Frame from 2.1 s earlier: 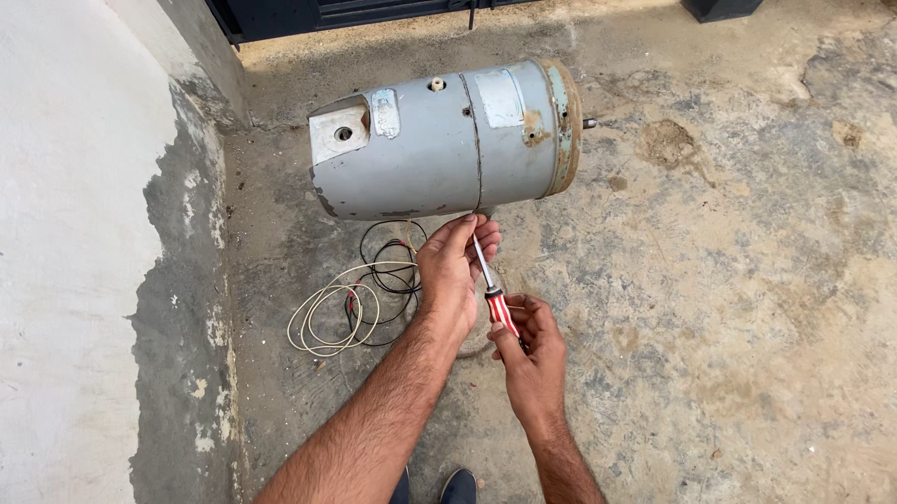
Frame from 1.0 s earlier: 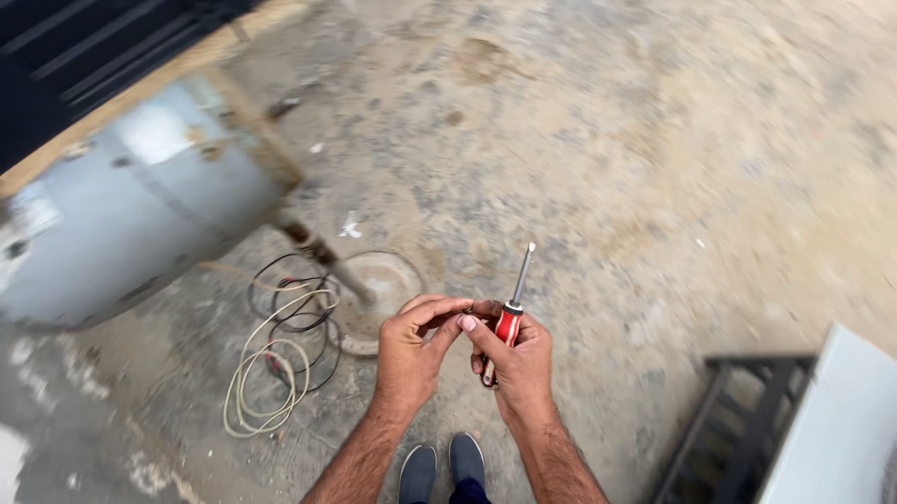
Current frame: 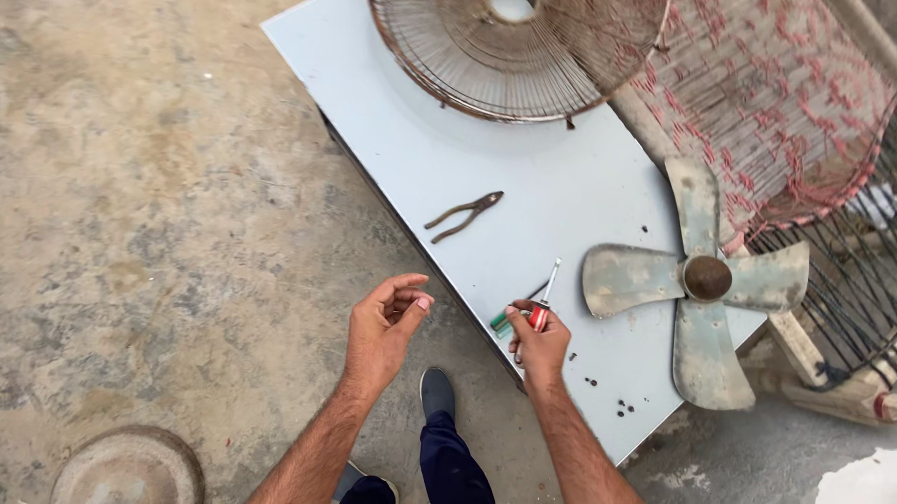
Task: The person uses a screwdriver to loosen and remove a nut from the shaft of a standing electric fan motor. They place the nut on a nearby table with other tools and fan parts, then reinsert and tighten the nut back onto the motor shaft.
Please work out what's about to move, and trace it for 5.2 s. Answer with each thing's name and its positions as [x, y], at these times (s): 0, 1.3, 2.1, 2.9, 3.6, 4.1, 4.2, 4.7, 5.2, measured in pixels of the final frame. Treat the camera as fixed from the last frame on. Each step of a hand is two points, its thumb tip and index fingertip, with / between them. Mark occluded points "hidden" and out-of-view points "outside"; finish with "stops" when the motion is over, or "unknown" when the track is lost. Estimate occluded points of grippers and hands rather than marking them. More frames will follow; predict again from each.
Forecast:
red and white striped screwdriver: [541, 308] [517, 266] [556, 298] [496, 231] outside outside hidden hidden hidden
green-handled screwdriver: [510, 312] [488, 256] [533, 308] stops
left hand: [424, 303]/[425, 281] [483, 266]/[476, 261] [489, 265]/[479, 238] [175, 416]/[74, 390] unknown
right hand: [509, 311]/[515, 308] [509, 272]/[517, 274] [544, 302]/[552, 301] [482, 238]/[461, 245] outside outside unknown

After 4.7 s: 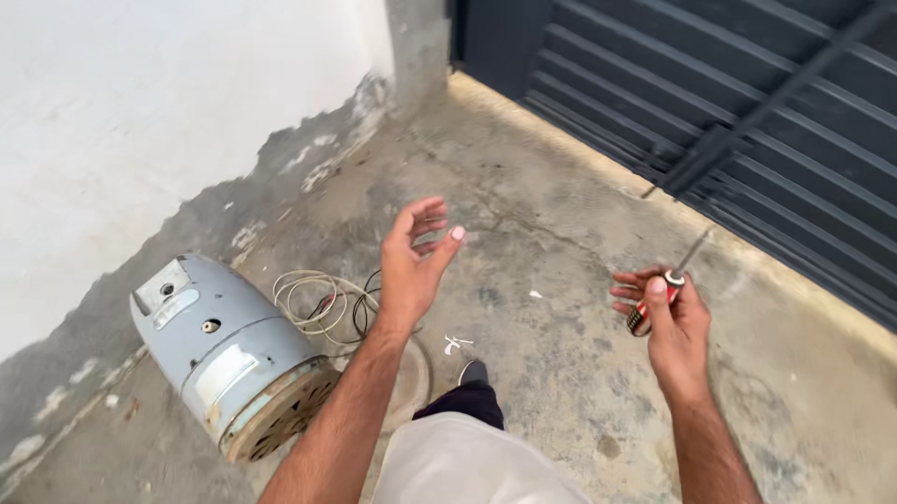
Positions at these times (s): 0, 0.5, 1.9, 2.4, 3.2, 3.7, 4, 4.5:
red and white striped screwdriver: [671, 283] [546, 107] [331, 185] [324, 224] [316, 233] stops
left hand: [460, 236]/[440, 201] [395, 147]/[373, 137] [303, 206]/[297, 210] [296, 242]/[289, 249] [286, 243]/[278, 251] stops
right hand: [656, 278]/[640, 273] [536, 107]/[522, 114] [344, 178]/[333, 190] [333, 213]/[326, 229] [320, 219]/[320, 239] [323, 219]/[322, 239] stops

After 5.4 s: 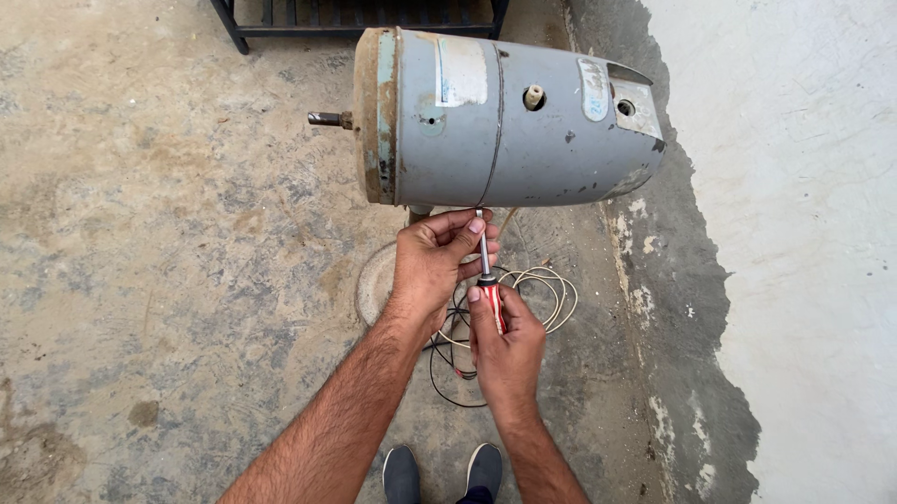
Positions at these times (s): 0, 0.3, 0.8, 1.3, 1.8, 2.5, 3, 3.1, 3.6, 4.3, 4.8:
right hand: [475, 291]/[470, 304] [496, 304]/[480, 306] [510, 308]/[472, 302] [487, 311]/[484, 293] [484, 321]/[489, 294] [496, 312]/[475, 301] [491, 318]/[484, 304] [480, 319]/[488, 304] [492, 311]/[485, 302] [485, 315]/[477, 310] [494, 313]/[479, 302]

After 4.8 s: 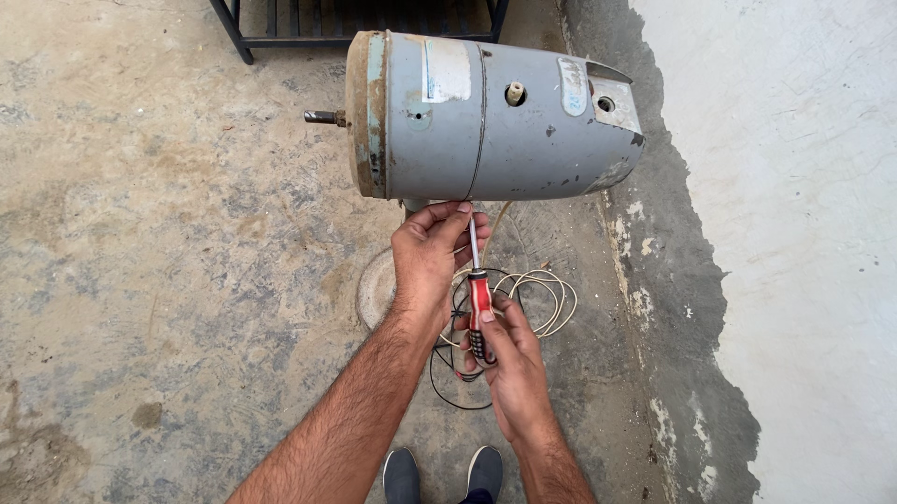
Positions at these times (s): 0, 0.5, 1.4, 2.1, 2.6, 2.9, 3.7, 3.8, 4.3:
red and white striped screwdriver: [478, 283] [475, 283] [474, 288] [476, 293] [484, 296] [485, 297] [475, 301] [464, 300] [412, 297]
left hand: [464, 208]/[471, 207] [469, 211]/[474, 210] [461, 214]/[469, 215] [463, 214]/[473, 215] [469, 211]/[470, 213] [457, 216]/[471, 220] [397, 272]/[409, 267] [392, 263]/[406, 262] [397, 235]/[389, 218]
right hand: [487, 309]/[472, 298] [476, 317]/[474, 308] [473, 314]/[462, 308] [475, 317]/[472, 306] [480, 319]/[476, 305] [483, 321]/[476, 308] [474, 324]/[466, 317] [463, 324]/[458, 322] [400, 312]/[401, 317]

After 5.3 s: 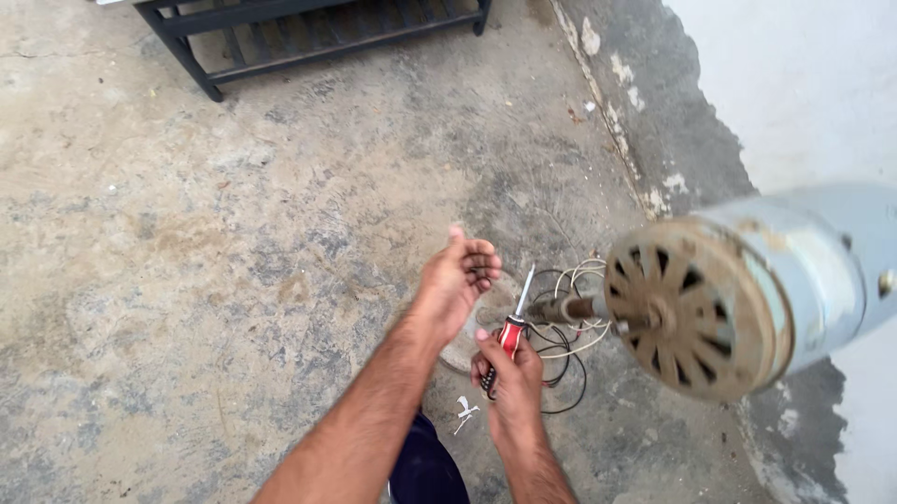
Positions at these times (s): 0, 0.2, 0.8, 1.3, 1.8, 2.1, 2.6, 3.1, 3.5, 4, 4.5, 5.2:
red and white striped screwdriver: [513, 328] [490, 250] outside outside outside outside outside outside [418, 33] [373, 147] [455, 187] [565, 247]
small dark screw: [476, 273] [409, 162] hidden hidden outside outside outside outside outside hidden hidden hidden
left hand: [458, 225]/[490, 247] [377, 170]/[440, 185] outside outside outside outside outside outside outside [412, 91]/[428, 108] [523, 174]/[525, 197] [624, 229]/[619, 244]
right hand: [481, 333]/[487, 338] [442, 250]/[459, 255] outside outside outside outside outside outside [416, 17]/[413, 25] [370, 131]/[366, 141] [450, 191]/[447, 185] [562, 248]/[555, 237]

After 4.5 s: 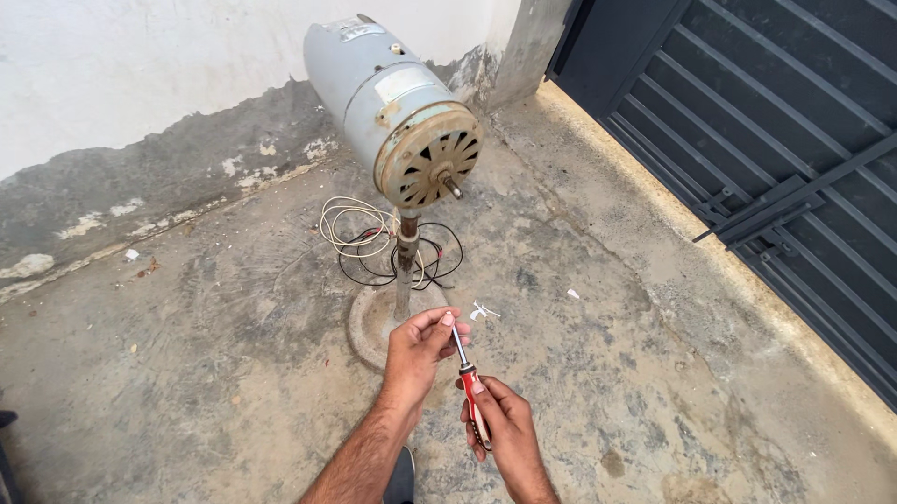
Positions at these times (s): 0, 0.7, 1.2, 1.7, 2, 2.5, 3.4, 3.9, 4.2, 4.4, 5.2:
red and white striped screwdriver: [469, 379] [480, 272] [477, 257] [474, 258] [473, 258] [472, 261] [477, 255] [473, 259] [474, 259] [475, 255] [484, 265]
left hand: [450, 317]/[459, 312] [450, 226]/[457, 229] [448, 229]/[453, 229] [447, 228]/[450, 230] [447, 228]/[449, 229] [448, 228]/[453, 230] [448, 229]/[449, 226] [442, 227]/[447, 228] [432, 229]/[440, 229] stops
right hand: [477, 383]/[458, 389] [492, 274]/[472, 281] [494, 259]/[465, 270] [491, 260]/[462, 271] [488, 258]/[463, 271] [474, 266]/[461, 276] [487, 260]/[470, 258] [482, 280]/[484, 261] [484, 273]/[476, 267] [480, 274]/[485, 258] [489, 279]/[490, 274]

